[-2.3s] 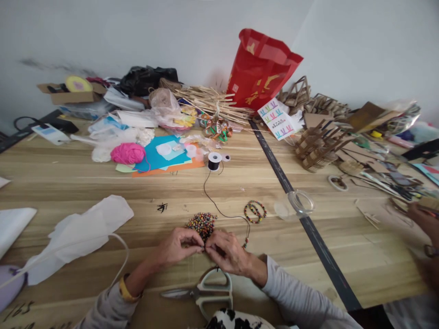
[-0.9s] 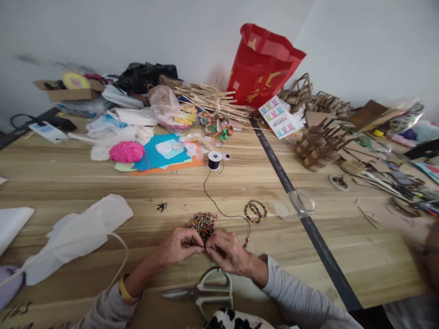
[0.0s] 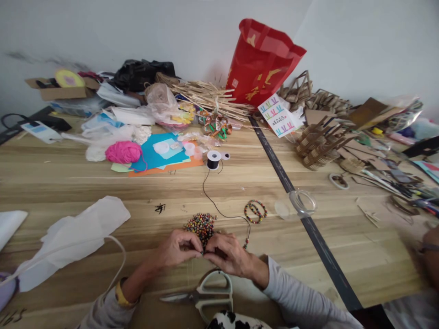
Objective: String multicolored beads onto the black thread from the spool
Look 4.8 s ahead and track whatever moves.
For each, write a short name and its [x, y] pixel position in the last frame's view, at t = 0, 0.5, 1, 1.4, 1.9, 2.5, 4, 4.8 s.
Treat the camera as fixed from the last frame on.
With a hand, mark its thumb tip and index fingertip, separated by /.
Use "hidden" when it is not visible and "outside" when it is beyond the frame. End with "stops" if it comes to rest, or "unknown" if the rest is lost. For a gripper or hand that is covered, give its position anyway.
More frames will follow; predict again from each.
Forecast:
right hand: [206, 258]/[209, 255] [207, 258]/[208, 256] [221, 252]/[222, 250] [206, 271]/[206, 255] [208, 253]/[206, 255] [206, 258]/[207, 255] [210, 245]/[210, 249] [209, 245]/[209, 250]

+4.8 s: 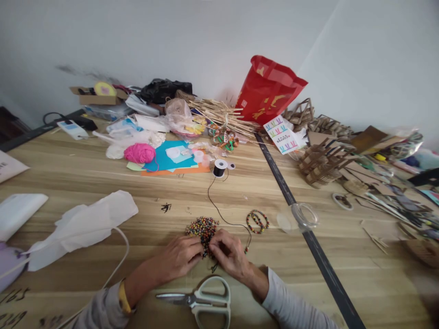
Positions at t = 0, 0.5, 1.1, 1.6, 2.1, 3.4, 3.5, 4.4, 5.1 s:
left hand: [200, 254]/[200, 259] [200, 245]/[201, 247] [203, 250]/[204, 250] stops

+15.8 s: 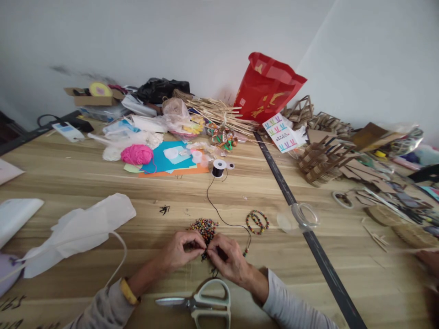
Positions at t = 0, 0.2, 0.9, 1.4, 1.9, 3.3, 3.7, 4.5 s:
right hand: [211, 251]/[210, 257] [210, 252]/[210, 257] [208, 255]/[207, 254] [214, 263]/[220, 266] [212, 255]/[212, 253] [212, 253]/[211, 256] stops

